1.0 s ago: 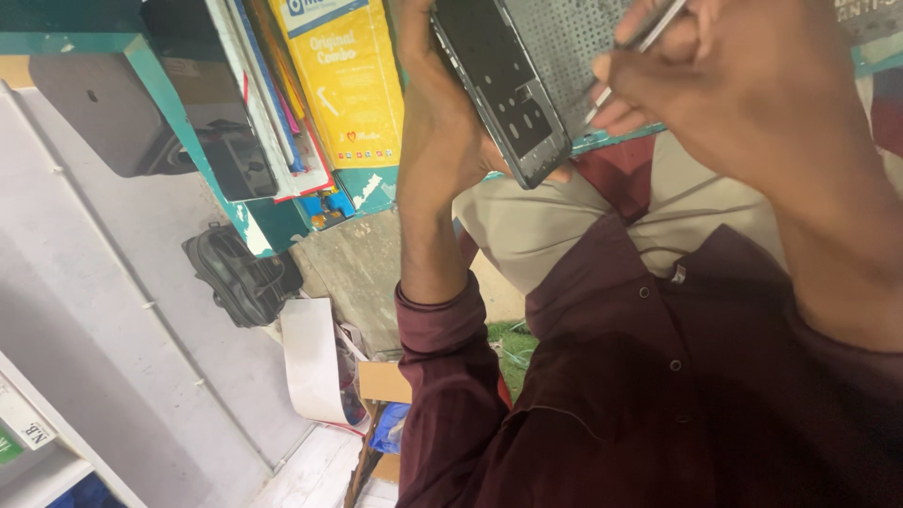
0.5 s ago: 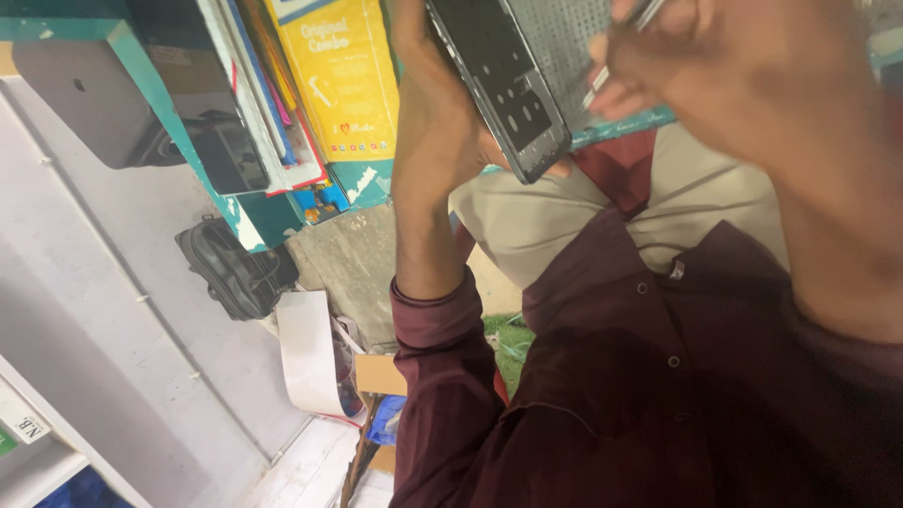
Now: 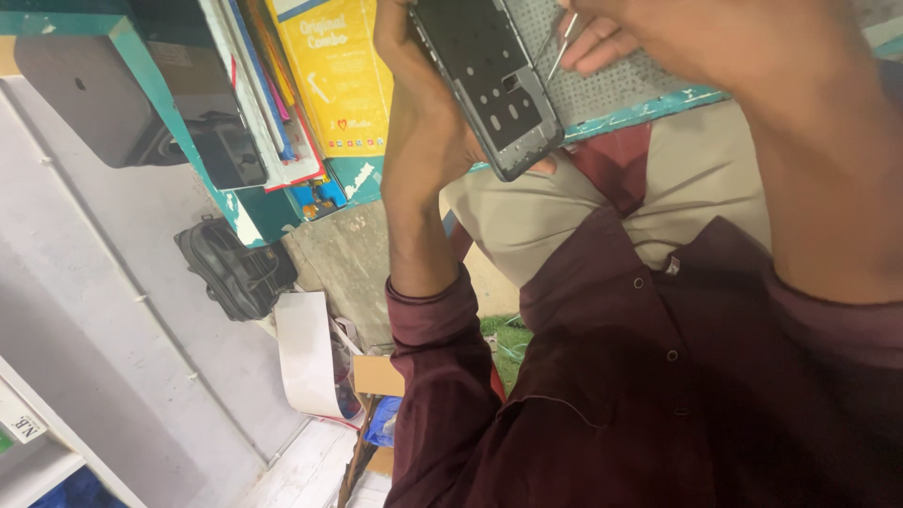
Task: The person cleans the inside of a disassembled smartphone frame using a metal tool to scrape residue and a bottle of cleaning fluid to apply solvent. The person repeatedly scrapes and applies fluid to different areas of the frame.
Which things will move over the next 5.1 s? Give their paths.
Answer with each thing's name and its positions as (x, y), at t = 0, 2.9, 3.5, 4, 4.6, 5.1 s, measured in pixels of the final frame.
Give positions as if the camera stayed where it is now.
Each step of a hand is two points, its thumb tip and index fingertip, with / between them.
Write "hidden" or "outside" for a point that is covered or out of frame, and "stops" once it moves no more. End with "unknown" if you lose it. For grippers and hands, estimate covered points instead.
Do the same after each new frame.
black smartphone frame: (481, 65) (478, 50) (472, 50) (466, 43) (434, 88) (362, 255)
metal tweezers: (573, 20) hidden outside outside outside (256, 36)
left hand: (561, 160)/outside (561, 146)/outside (559, 152)/outside (552, 149)/outside (554, 207)/(352, 33) (507, 357)/(250, 262)

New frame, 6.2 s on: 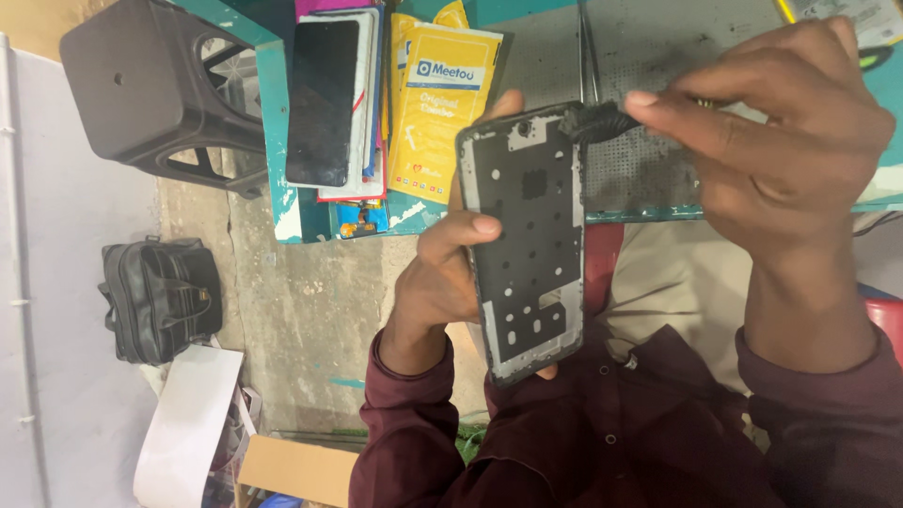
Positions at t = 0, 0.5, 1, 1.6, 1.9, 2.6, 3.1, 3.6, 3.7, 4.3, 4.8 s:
black smartphone frame: (523, 241) (530, 243) (520, 228) (523, 216) (528, 206) (514, 206) (504, 197) (492, 189) (484, 188) (549, 148) (551, 152)
metal tweezers: (587, 42) (587, 42) (587, 42) (587, 42) (587, 42) (587, 42) (587, 42) (587, 42) (587, 42) (587, 42) (691, 59)
black and green brush: (713, 100) (706, 224) (717, 220) (728, 243) (728, 275) (722, 274) (719, 261) (690, 248) (691, 265) hidden hidden
left hand: (562, 360)/(503, 219) (563, 357)/(500, 220) (567, 346)/(498, 215) (587, 330)/(489, 191) (589, 314)/(499, 183) (593, 308)/(472, 184) (572, 238)/(467, 171) (529, 195)/(438, 164) (522, 184)/(434, 157) (587, 231)/(521, 99) (577, 240)/(534, 104)
right hand: (682, 108)/(645, 104) (667, 228)/(642, 227) (675, 212)/(638, 218) (690, 230)/(638, 240) (718, 286)/(661, 282) (692, 283)/(649, 280) (675, 264)/(643, 260) (655, 258)/(641, 242) (660, 269)/(642, 252) unknown

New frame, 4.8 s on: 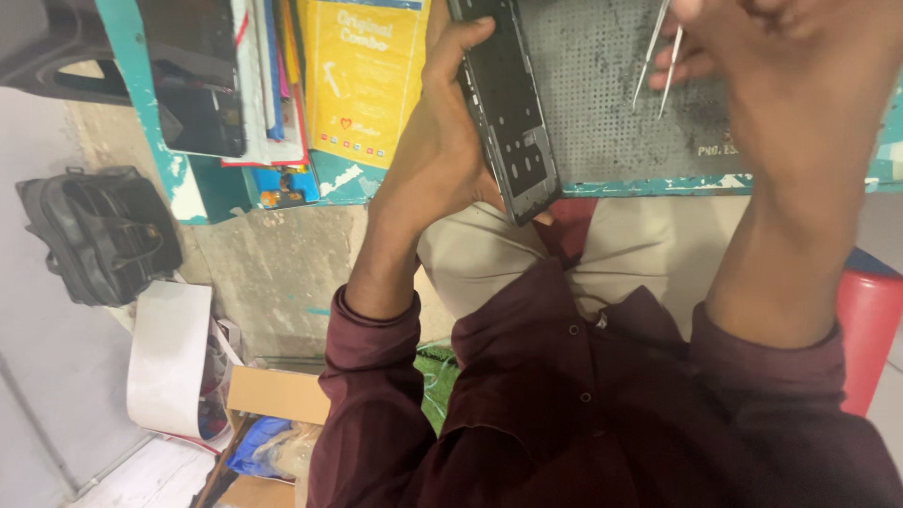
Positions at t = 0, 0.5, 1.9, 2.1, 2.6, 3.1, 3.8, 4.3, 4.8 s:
metal tweezers: (669, 28) (751, 145) (648, 236) (645, 236) (646, 233) (645, 223) (656, 238) (618, 215) (603, 190)
left hand: (541, 202)/(474, 32) (545, 171)/(499, 37) (564, 193)/outside (564, 193)/(470, 8) (569, 187)/(473, 5) (569, 189)/outside (563, 190)/(477, 4) (571, 187)/outside (569, 186)/(482, 5)
right hand: (687, 8)/outside (683, 142)/(733, 103) (621, 202)/(629, 184) (623, 202)/(630, 187) (623, 195)/(626, 176) (623, 184)/(630, 159) (629, 196)/(637, 175) (605, 183)/(619, 155) (596, 157)/(612, 121)

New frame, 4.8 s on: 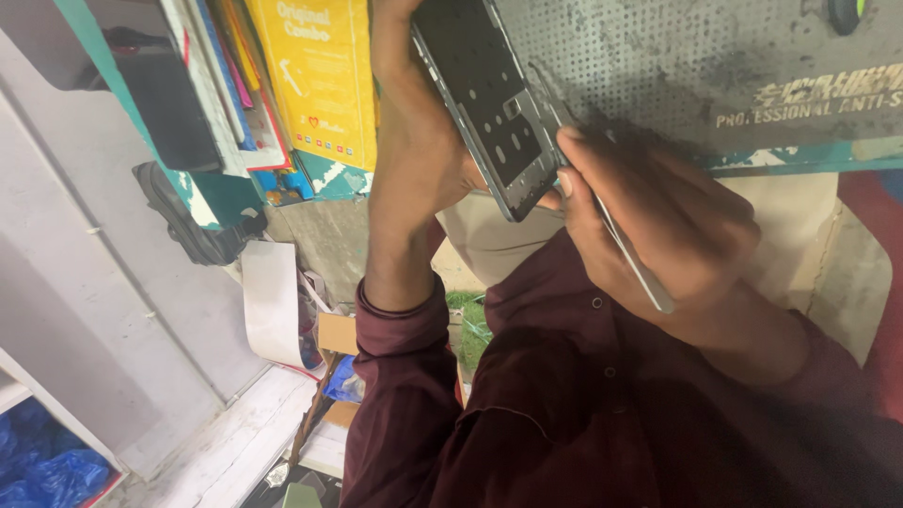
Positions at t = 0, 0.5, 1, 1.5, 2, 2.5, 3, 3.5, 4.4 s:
black smartphone frame: (481, 87) (476, 90) (468, 91) (466, 81) (476, 110) (468, 95) (515, 90) (527, 75) (579, 71)
metal tweezers: (598, 198) (597, 202) (534, 169) (511, 168) (582, 204) (693, 275) (490, 135) (513, 125) (542, 182)
left hand: (566, 184)/outside (568, 182)/outside (558, 198)/(387, 16) (563, 209)/(401, 9) (549, 243)/(403, 65) (554, 231)/(386, 36) (585, 211)/(434, 26) (581, 236)/outside (609, 227)/outside
right hand: (572, 172)/(579, 137) (573, 156)/(579, 122) (536, 123)/(535, 70) (539, 79)/(532, 18) (615, 57)/(620, 11) (709, 52)/outside (677, 57)/(697, 33) (695, 69)/(721, 82) (817, 77)/(821, 48)

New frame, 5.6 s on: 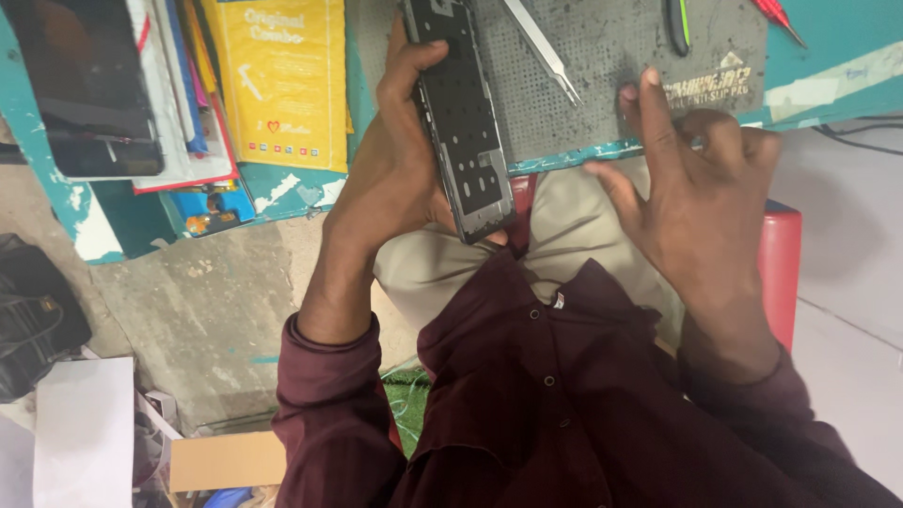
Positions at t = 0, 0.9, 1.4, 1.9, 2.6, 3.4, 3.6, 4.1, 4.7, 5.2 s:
black smartphone frame: (459, 110) (466, 106) (453, 115) (437, 110) (438, 116) (449, 112) (454, 103) (462, 106) (452, 114) (447, 111)
metal tweezers: (533, 34) (533, 34) (533, 34) (533, 34) (533, 34) (533, 34) (533, 34) outside outside outside
left hand: (512, 226)/(424, 46) (513, 234)/(432, 46) (507, 245)/(423, 45) (491, 233)/(402, 48) (495, 237)/(413, 49) (501, 229)/(427, 44) (506, 226)/(433, 39) (509, 211)/(449, 43) (499, 187)/(447, 64) (495, 180)/(436, 46)
right hand: (600, 158)/(659, 72) (733, 168)/(746, 90) (747, 114)/(786, 54) (767, 85)/(867, 4) (790, 30)/outside (600, 39)/outside (513, 17)/outside outside outside outside

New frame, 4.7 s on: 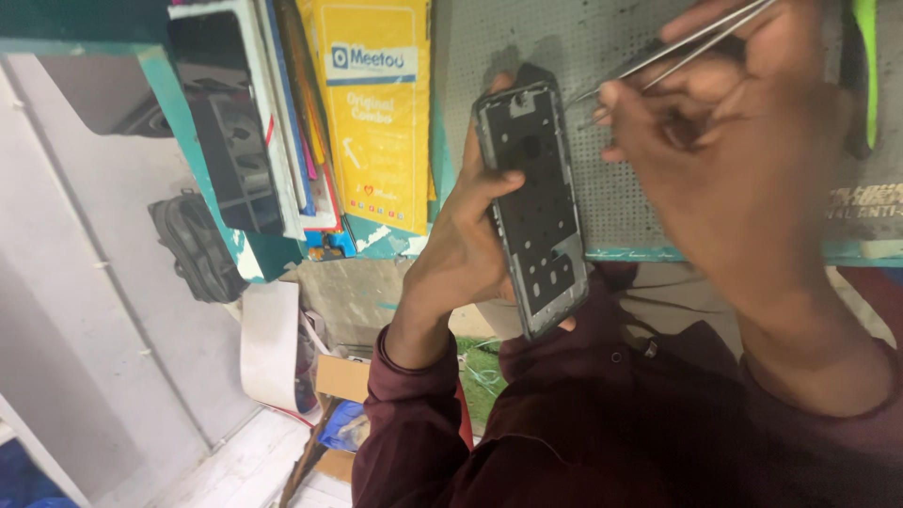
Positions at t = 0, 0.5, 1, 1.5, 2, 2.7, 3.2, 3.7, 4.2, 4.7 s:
black smartphone frame: (531, 207) (527, 201) (533, 200) (537, 205) (531, 204) (534, 204) (538, 199) (534, 202) (542, 205) (548, 203)
metal tweezers: (677, 52) (674, 19) (668, 24) (655, 36) (642, 38) (667, 98) (669, 90) (679, 119) (699, 91) (665, 58)
left hand: (575, 272)/(523, 177) (575, 260)/(515, 158) (585, 287)/(522, 155) (586, 308)/(527, 160) (586, 304)/(522, 158) (588, 283)/(528, 162) (590, 293)/(527, 159) (588, 303)/(525, 155) (590, 251)/(536, 164) (601, 254)/(546, 154)
right hand: (626, 86)/(680, 44) (621, 56)/outside (625, 57)/(679, 15) (613, 68)/(627, 79) (602, 72)/(634, 61) (620, 127)/(651, 98) (628, 128)/(665, 87) (620, 152)/(674, 102) (634, 108)/(693, 62) (626, 62)/(630, 76)

